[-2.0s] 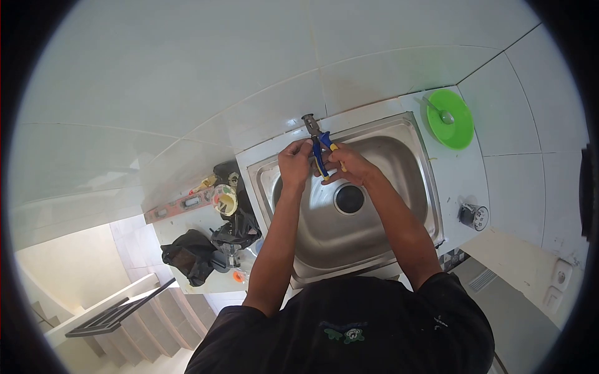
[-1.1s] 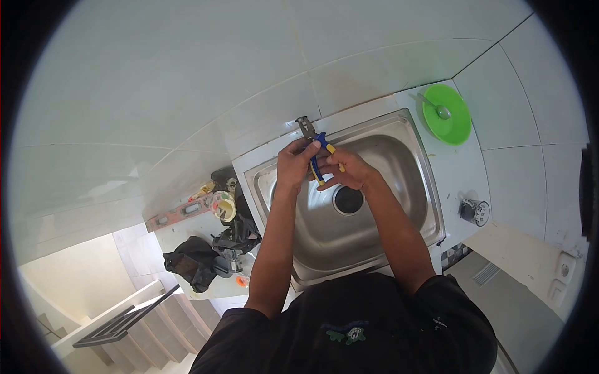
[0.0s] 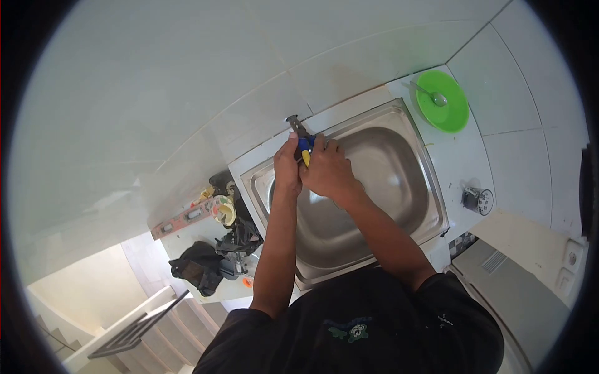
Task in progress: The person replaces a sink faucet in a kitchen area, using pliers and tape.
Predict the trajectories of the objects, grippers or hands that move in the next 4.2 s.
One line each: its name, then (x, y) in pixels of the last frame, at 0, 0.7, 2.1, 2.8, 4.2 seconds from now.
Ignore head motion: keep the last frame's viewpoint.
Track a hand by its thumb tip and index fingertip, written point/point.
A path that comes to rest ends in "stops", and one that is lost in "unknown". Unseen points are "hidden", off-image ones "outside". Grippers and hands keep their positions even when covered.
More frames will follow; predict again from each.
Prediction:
blue and yellow pliers: (304, 143) (307, 142) (355, 188) (355, 191) (366, 196)
left hand: (294, 134)/(306, 138) (293, 138)/(301, 140) (294, 118)/(300, 123) stops
right hand: (304, 167)/(323, 143) (303, 167)/(306, 154) (366, 200)/(357, 190) (365, 208)/(354, 197) (377, 213)/(361, 203)

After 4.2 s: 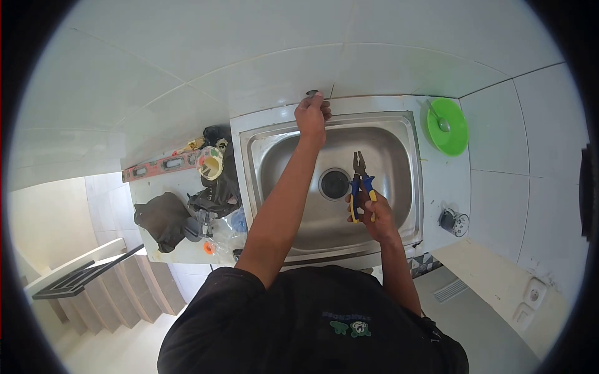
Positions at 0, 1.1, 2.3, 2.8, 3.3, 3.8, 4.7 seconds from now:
blue and yellow pliers: (361, 184) (378, 209) (386, 215) (414, 226) (401, 215) (410, 224) (302, 194)
small dark pipe plug: (314, 95) (321, 97) (359, 116) (450, 180) stops
left hand: (312, 93)/(322, 99) (316, 92)/(321, 97) (348, 112)/(353, 128) (435, 172)/(430, 163) (334, 227)/(327, 227) (236, 305)/(231, 303) (222, 251)/(217, 257)
right hand: (369, 202)/(354, 190) (379, 230)/(368, 214) (386, 237)/(376, 218) (412, 248)/(401, 229) (393, 231)/(412, 213) (399, 230)/(420, 229) (309, 207)/(308, 187)

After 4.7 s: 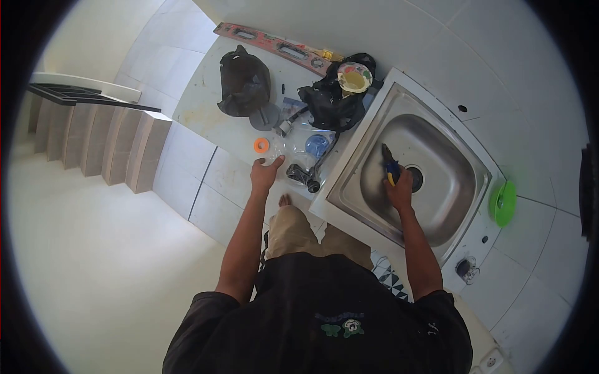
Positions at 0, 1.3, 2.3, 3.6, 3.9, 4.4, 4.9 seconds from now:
clear plastic packaging bag: (299, 145) (309, 104) (321, 93) (243, 104) (260, 114) (262, 106) (271, 72)
blue and white cardboard label: hidden (299, 132) (254, 113) (221, 72) (248, 82) (238, 92) (244, 89)
black faucet valve body: (301, 176) (314, 115) (388, 86) hidden hidden hidden (284, 86)
black flexible faucet spout: (332, 140) (303, 99) (305, 153) (228, 116) (243, 130) (242, 113) (276, 97)
left hand: (280, 157)/(260, 161) (274, 79)/(288, 86) (241, 109)/(253, 100) (213, 67)/(224, 40) (237, 61)/(250, 60) (229, 41)/(242, 50) (241, 38)/(239, 44)
right hand: (386, 181)/(399, 165) (322, 130)/(330, 126) (388, 126)/(379, 128) (236, 80)/(247, 80) (245, 83)/(257, 85) (258, 91)/(267, 93) (327, 76)/(333, 81)

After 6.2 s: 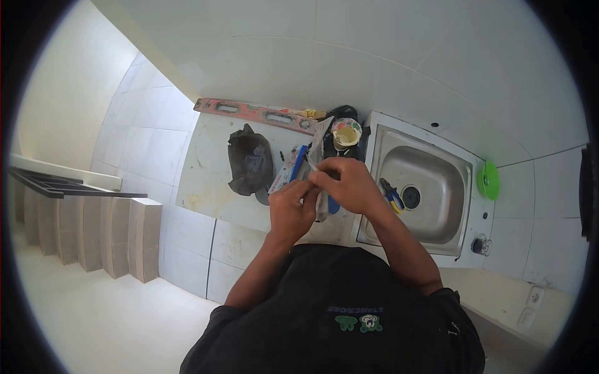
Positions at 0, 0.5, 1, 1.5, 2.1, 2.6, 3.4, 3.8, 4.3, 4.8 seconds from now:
clear plastic packaging bag: (321, 159) (327, 186) (334, 197) (338, 176) (317, 188) (331, 179) (333, 182) (320, 186) (316, 170) (304, 190)
black faucet valve body: hidden (341, 211) (341, 224) (339, 205) (316, 190) (300, 179) (307, 179) (332, 180) (362, 150) (348, 141)
black flexible faucet spout: hidden (325, 171) (334, 198) (334, 170) (334, 155) (392, 155) (399, 189) (439, 161) (483, 122) (488, 125)
left hand: (316, 190)/(314, 185) (317, 177)/(310, 159) (334, 175)/(332, 189) (308, 180)/(305, 194) (330, 191)/(317, 178) (286, 160)/(297, 164) (294, 147)/(303, 155) (280, 152)/(287, 159) (267, 169)/(271, 174) (286, 151)/(273, 141)
right hand: (319, 172)/(320, 175) (325, 181)/(339, 184) (335, 182)/(347, 190) (383, 165)/(391, 170) (354, 181)/(355, 177) (408, 158)/(404, 168) (400, 191)/(402, 189) (458, 161)/(452, 182) (504, 116)/(503, 148) (518, 130)/(497, 137)

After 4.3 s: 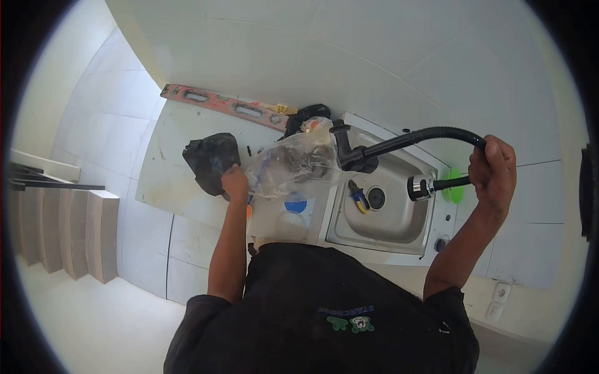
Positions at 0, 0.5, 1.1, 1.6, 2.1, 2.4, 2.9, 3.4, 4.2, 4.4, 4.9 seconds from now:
clear plastic packaging bag: (292, 168) (302, 195) stops
black faucet valve body: (352, 152) (336, 143) (295, 175) (259, 153) (272, 143) (259, 146) (258, 148) (249, 153) (239, 160) stops
black flexible faucet spout: (473, 139) (476, 142) (429, 174) (399, 139) (366, 191) (362, 186) (362, 185) (354, 187) (352, 189) (349, 187) (348, 191)
left hand: (235, 164)/(238, 169) (262, 146)/(248, 135) (285, 187)/(271, 148) (263, 170)/(242, 113) (291, 147)/(280, 138) (277, 136)/(267, 131) (265, 134)/(260, 128) (238, 121)/(253, 126) (237, 125)/(244, 128) stops
right hand: (494, 137)/(487, 164) (504, 150)/(482, 153) (438, 182)/(425, 172) (416, 142)/(404, 154) (314, 158)/(312, 131) (281, 170)/(285, 146) (283, 157)/(282, 133) (274, 169)/(280, 138) (264, 163)/(267, 141) (264, 170)/(265, 138) (258, 166)/(261, 136)

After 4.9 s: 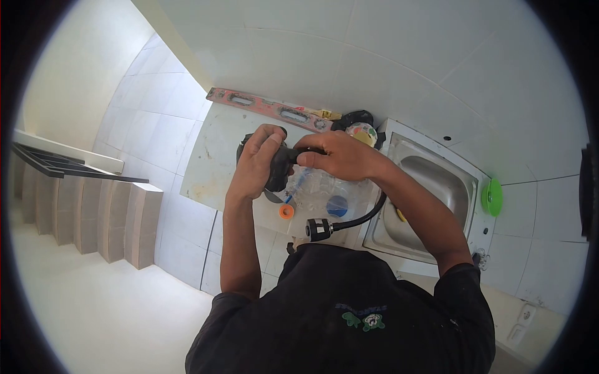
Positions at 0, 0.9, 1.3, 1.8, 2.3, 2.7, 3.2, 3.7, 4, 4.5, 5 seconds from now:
black faucet valve body: (280, 164) (274, 168) (273, 175) (269, 180) (259, 180) (268, 189) (234, 194) (244, 196) (294, 189) (422, 168) (452, 166)
black flexible faucet spout: (383, 197) (385, 209) (385, 211) (379, 210) (368, 192) (303, 182) (374, 159) (350, 172) (351, 174) (350, 181) (377, 180)
left hand: (277, 133)/(283, 136) (280, 150)/(280, 153) (277, 159)/(276, 164) (272, 160)/(272, 168) (271, 170)/(267, 173) (275, 166)/(275, 175) (232, 160)/(241, 172) (218, 179)/(240, 162) (273, 176)/(284, 155) (424, 170)/(426, 152) (442, 165)/(446, 148)
right hand: (299, 169)/(302, 141) (305, 168)/(308, 162) (299, 173)/(308, 167) (298, 181)/(310, 171) (308, 190)/(309, 196) (296, 196)/(319, 193) (299, 200)/(322, 197) (300, 216)/(309, 207) (310, 214)/(316, 205) (351, 207)/(350, 199) (462, 167)/(453, 164)

